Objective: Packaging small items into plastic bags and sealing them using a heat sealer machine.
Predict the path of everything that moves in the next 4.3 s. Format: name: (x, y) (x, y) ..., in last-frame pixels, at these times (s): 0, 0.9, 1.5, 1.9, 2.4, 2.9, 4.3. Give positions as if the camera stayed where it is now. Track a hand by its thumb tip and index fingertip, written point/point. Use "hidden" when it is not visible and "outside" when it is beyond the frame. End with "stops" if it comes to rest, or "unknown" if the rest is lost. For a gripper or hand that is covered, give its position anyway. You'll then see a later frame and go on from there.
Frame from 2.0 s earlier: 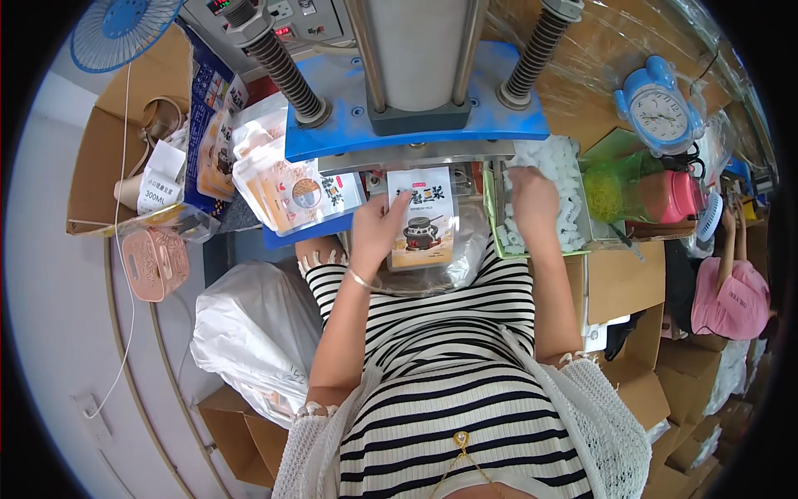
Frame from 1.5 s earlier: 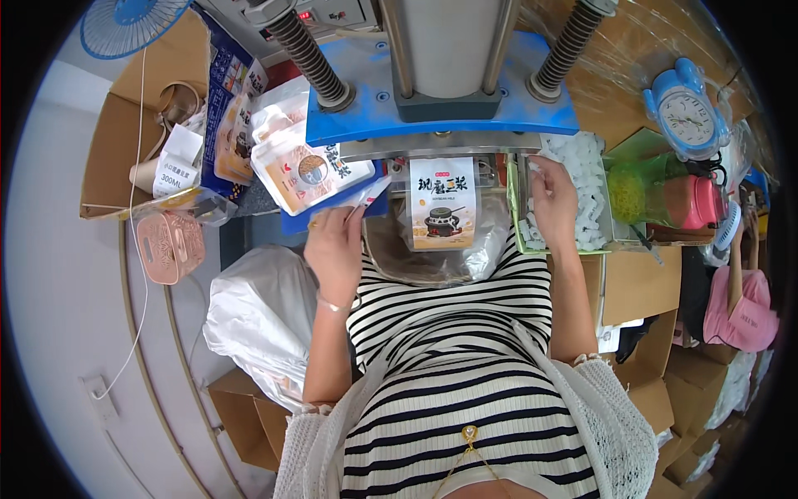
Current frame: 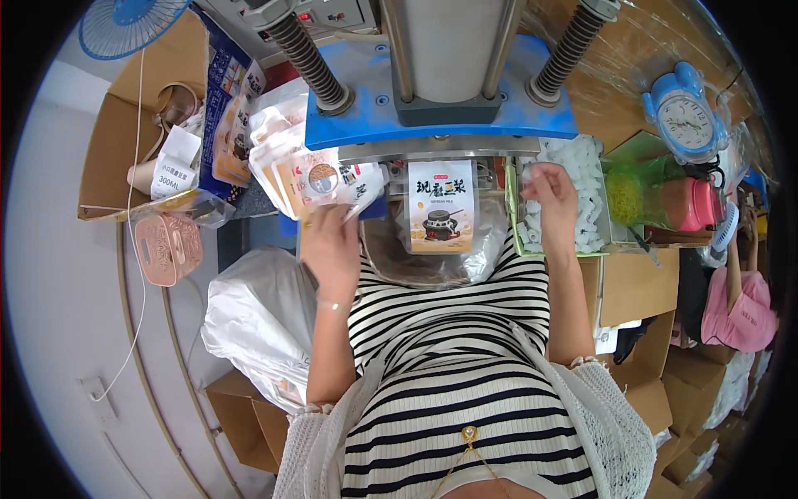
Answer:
printed soy milk pouch: (342, 195) (435, 209) (439, 208) hidden hidden hidden hidden
printed soy milk pouch: hidden (328, 182) (351, 202) (444, 236) (434, 210) (434, 210) hidden
printed soy milk pouch: hidden hidden (329, 181) (329, 181) (329, 181) (357, 206) (443, 231)
white plastic spout: hidden hidden (523, 174) (452, 194) hidden hidden hidden
left hand: (354, 222)/(352, 210) (422, 188)/(424, 202) (354, 224)/(348, 218) (437, 231)/(435, 232) (420, 193)/(413, 204) (364, 228)/(368, 208) (436, 212)/(438, 213)
right hand: (529, 176)/(527, 169) (528, 166)/(524, 152) (528, 177)/(522, 174) (459, 189)/(450, 182) (530, 170)/(526, 156) (526, 161)/(530, 154) (483, 180)/(479, 167)

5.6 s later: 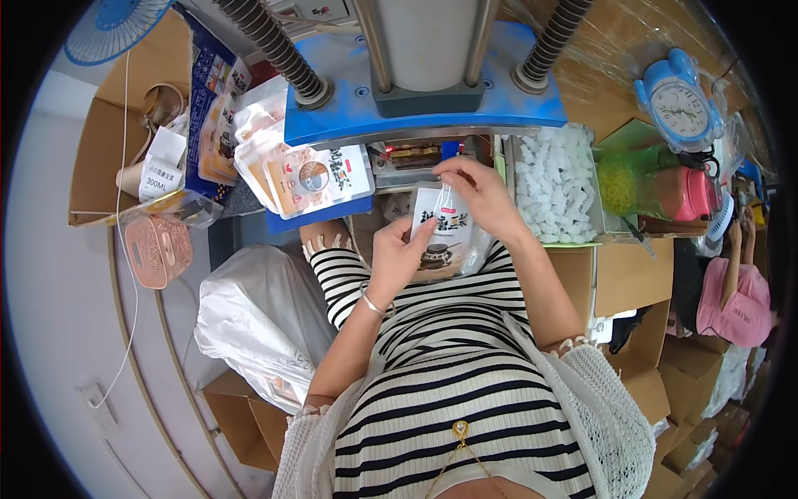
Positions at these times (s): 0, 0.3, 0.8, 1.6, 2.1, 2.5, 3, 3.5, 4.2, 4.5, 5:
printed soy milk pouch: (439, 231) (423, 202) (422, 203) hidden hidden hidden hidden hidden hidden hidden hidden
printed soy milk pouch: (320, 177) (320, 177) (341, 208) (430, 231) (424, 204) (424, 204) hidden hidden hidden hidden hidden
printed soy milk pouch: hidden hidden hidden (320, 183) (322, 184) (325, 199) (425, 232) (430, 228) (422, 200) (422, 200) hidden
printed soy milk pouch: hidden hidden hidden hidden hidden (294, 170) (294, 170) (294, 170) (329, 192) (329, 201) (432, 234)
white plastic spout: (446, 186) (420, 147) hidden hidden hidden hidden hidden hidden hidden hidden hidden
white plastic spout: hidden hidden (514, 160) (433, 169) hidden hidden hidden hidden hidden hidden hidden
white plastic spout: hidden hidden hidden hidden hidden hidden (508, 161) (435, 168) hidden hidden hidden
white plastic spout: hidden hidden hidden hidden hidden hidden hidden hidden (512, 149) (517, 155) (441, 181)
left hand: (432, 226)/(430, 229) (407, 187)/(411, 202) (361, 226)/(352, 207) (424, 216)/(425, 218) (371, 205)/(350, 187) (339, 206)/(332, 204) (425, 236)/(419, 235) (425, 213)/(425, 215) (369, 223)/(350, 200) (346, 217)/(342, 204) (428, 223)/(423, 227)
right hand: (444, 182)/(439, 175) (504, 156)/(505, 143) (520, 168)/(516, 151) (463, 174)/(456, 165) (517, 160)/(516, 144) (514, 156)/(515, 142) (507, 173)/(504, 153) (468, 179)/(461, 164) (511, 155)/(514, 146) (512, 167)/(516, 157) (439, 184)/(434, 169)

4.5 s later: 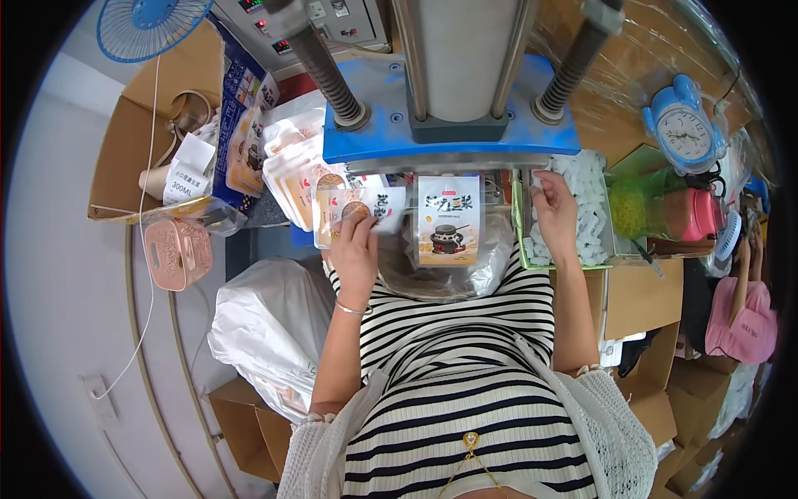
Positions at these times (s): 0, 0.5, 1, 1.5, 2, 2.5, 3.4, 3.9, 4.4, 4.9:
printed soy milk pouch: (359, 215) (457, 251) (444, 225) (455, 227) (455, 227) hidden hidden hidden hidden hidden
printed soy milk pouch: hidden (335, 190) (335, 190) (368, 218) (348, 200) (462, 258) (448, 221) hidden hidden hidden
printed soy milk pouch: hidden hidden hidden hidden hidden (348, 194) (368, 219) (457, 253) (460, 252) (444, 224)
white plastic spout: (537, 180) (466, 202) hidden hidden hidden hidden hidden hidden hidden hidden
white plastic spout: hidden hidden hidden hidden (534, 197) (469, 204) hidden hidden hidden hidden
white plastic spout: hidden hidden hidden hidden hidden hidden (542, 197) (469, 199) (469, 203) hidden
left hand: (372, 231)/(369, 219) (452, 241)/(447, 245) (435, 201)/(433, 212) (382, 239)/(382, 220) (367, 228)/(364, 223) (451, 239)/(450, 243) (375, 238)/(370, 226) (447, 247)/(441, 251) (453, 247)/(453, 250) (434, 209)/(432, 216)
right hand: (532, 191)/(537, 181) (464, 205)/(460, 190) (537, 201)/(535, 195) (540, 211)/(539, 200) (532, 200)/(533, 188) (466, 203)/(463, 190) (542, 206)/(545, 195) (472, 198)/(468, 183) (468, 204)/(466, 190) (533, 190)/(528, 174)

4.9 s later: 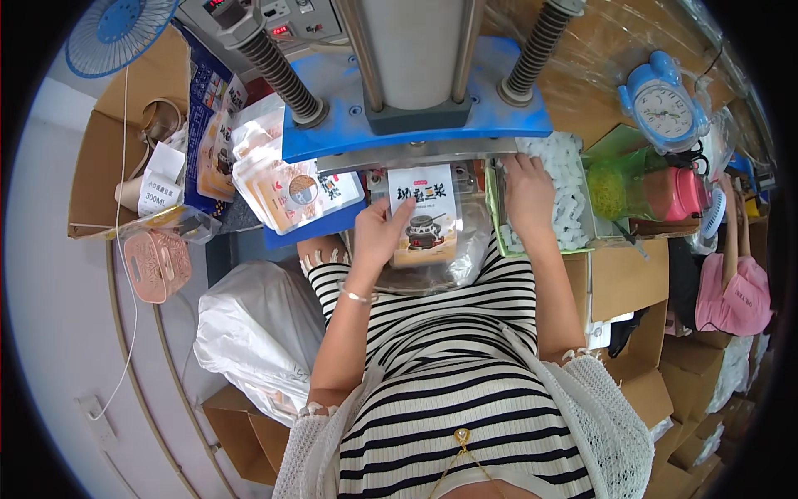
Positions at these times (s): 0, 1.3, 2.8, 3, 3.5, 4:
printed soy milk pouch: (309, 191) (440, 240) hidden hidden hidden hidden
printed soy milk pouch: hidden (326, 191) (435, 245) (435, 250) (441, 259) (437, 251)
left hand: (410, 200)/(409, 208) (436, 237)/(433, 236) (433, 237)/(430, 239) (437, 238)/(436, 238) (438, 242)/(441, 246) (435, 237)/(436, 242)
right hand: (511, 177)/(506, 160) (449, 193)/(445, 180) (448, 192)/(440, 186) (452, 193)/(443, 189) (449, 193)/(441, 189) (447, 199)/(440, 189)

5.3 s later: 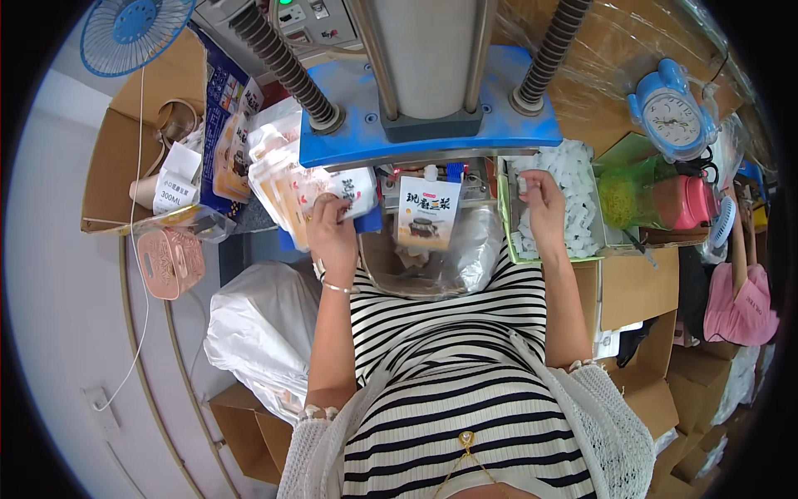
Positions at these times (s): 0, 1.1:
printed soy milk pouch: (337, 200) (433, 227)
white plastic spout: (521, 185) (432, 171)
left hand: (350, 216)/(347, 204) (419, 206)/(424, 220)
right hand: (521, 183)/(522, 177) (506, 189)/(507, 171)

